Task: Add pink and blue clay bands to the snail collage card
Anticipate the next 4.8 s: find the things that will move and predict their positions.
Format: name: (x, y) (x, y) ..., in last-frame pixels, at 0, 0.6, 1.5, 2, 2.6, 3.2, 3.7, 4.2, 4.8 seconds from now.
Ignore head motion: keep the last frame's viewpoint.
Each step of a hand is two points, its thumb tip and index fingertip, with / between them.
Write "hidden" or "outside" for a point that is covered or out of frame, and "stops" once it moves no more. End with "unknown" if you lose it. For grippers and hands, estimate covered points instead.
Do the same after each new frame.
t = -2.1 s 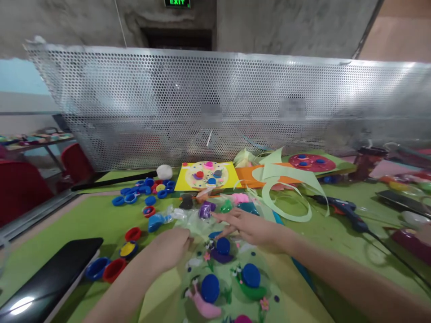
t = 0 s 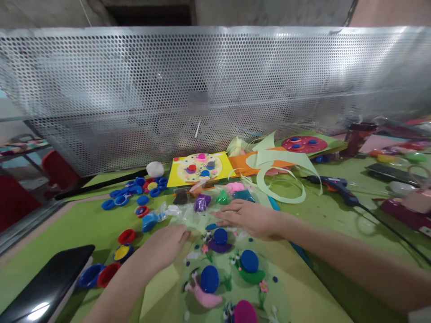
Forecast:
right hand: (242, 224)/(212, 216) (238, 222)/(215, 212) (238, 220)/(212, 211) (237, 222)/(210, 210) (239, 223)/(211, 214) (240, 218)/(214, 207) (238, 219)/(214, 212) (238, 220)/(219, 216) (240, 220)/(220, 218)

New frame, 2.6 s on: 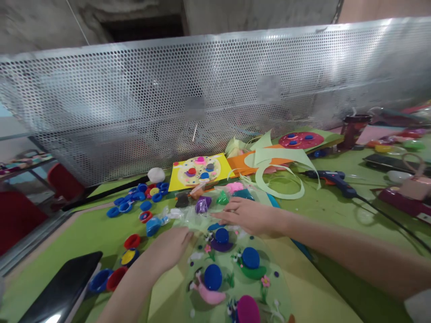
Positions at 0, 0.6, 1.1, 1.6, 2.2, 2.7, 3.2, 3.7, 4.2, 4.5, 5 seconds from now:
blue clay in clear plastic bag: (154, 225) (154, 225) (154, 225) (154, 225) (154, 225) (154, 225) (160, 221) (166, 223) (194, 222) (209, 234) (211, 233)
left hand: (190, 232)/(189, 245) (190, 232)/(190, 244) (190, 233)/(190, 244) (191, 232)/(190, 244) (190, 232)/(190, 245) (190, 233)/(189, 246) (162, 224)/(161, 215) (167, 228)/(166, 210) (203, 225)/(202, 202) (216, 236)/(216, 211) (217, 235)/(217, 211)
right hand: (239, 222)/(212, 214) (240, 217)/(214, 207) (238, 218)/(215, 212) (238, 219)/(220, 216) (240, 219)/(221, 217) (239, 217)/(221, 216) (239, 217)/(220, 216) (232, 219)/(206, 214) (221, 230)/(202, 202) (224, 229)/(206, 206) (222, 230)/(212, 209)

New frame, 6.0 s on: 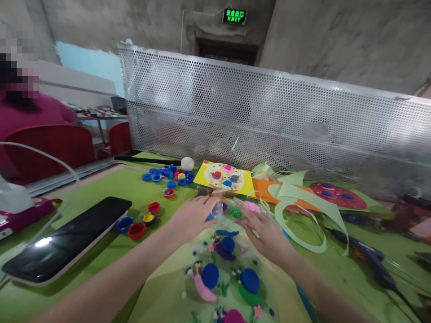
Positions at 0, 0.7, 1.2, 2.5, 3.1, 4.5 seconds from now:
blue clay in clear plastic bag: (212, 214) (230, 241) (223, 223) (177, 205) stops
blue clay strip: hidden hidden (237, 229) (220, 234) stops
left hand: (214, 222)/(219, 202) (233, 245)/(237, 228) (215, 222)/(222, 208) (199, 227)/(202, 208) stops
right hand: (245, 225)/(234, 205) (235, 243)/(233, 207) (244, 229)/(245, 203) (233, 238)/(206, 226) (232, 234)/(205, 219) (234, 227)/(209, 211)

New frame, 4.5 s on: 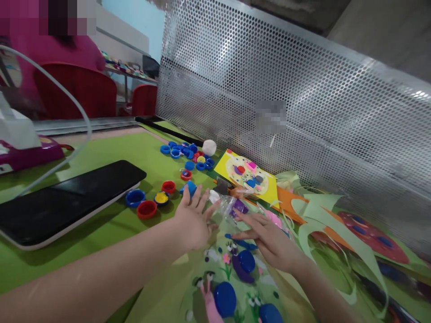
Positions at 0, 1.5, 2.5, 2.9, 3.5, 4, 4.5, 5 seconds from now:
blue clay strip: (242, 242) (238, 242) (241, 241) (241, 241) (229, 236) (233, 239) (236, 240) (238, 242)
right hand: (258, 239)/(235, 212) (253, 244)/(224, 215) (260, 246)/(255, 221) (279, 244)/(268, 220) (229, 225)/(214, 213) (245, 232)/(219, 221) (251, 242)/(220, 218) (253, 247)/(220, 219)

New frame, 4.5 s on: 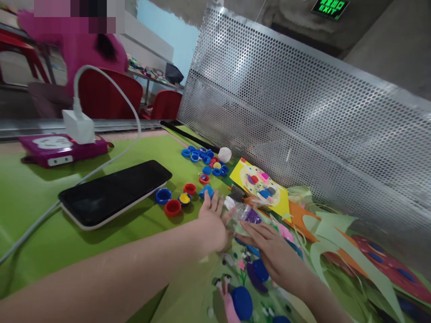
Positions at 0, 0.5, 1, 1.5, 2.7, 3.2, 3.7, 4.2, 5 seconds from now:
right hand: (267, 251)/(238, 224) (268, 257)/(238, 224) (264, 243)/(249, 214) (262, 240)/(252, 209) (264, 245)/(245, 215) (265, 245)/(246, 218) (269, 249)/(247, 220) (265, 247)/(247, 217) (265, 249)/(244, 220)

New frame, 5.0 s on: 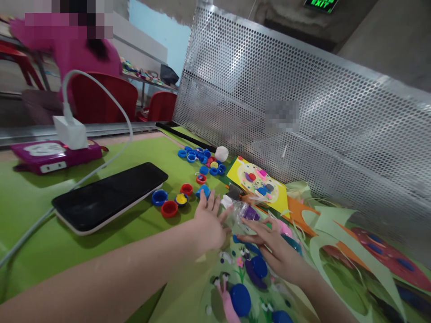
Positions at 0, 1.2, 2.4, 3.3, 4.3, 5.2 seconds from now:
right hand: (263, 245)/(241, 218) (265, 251)/(233, 224) (268, 246)/(241, 215) stops

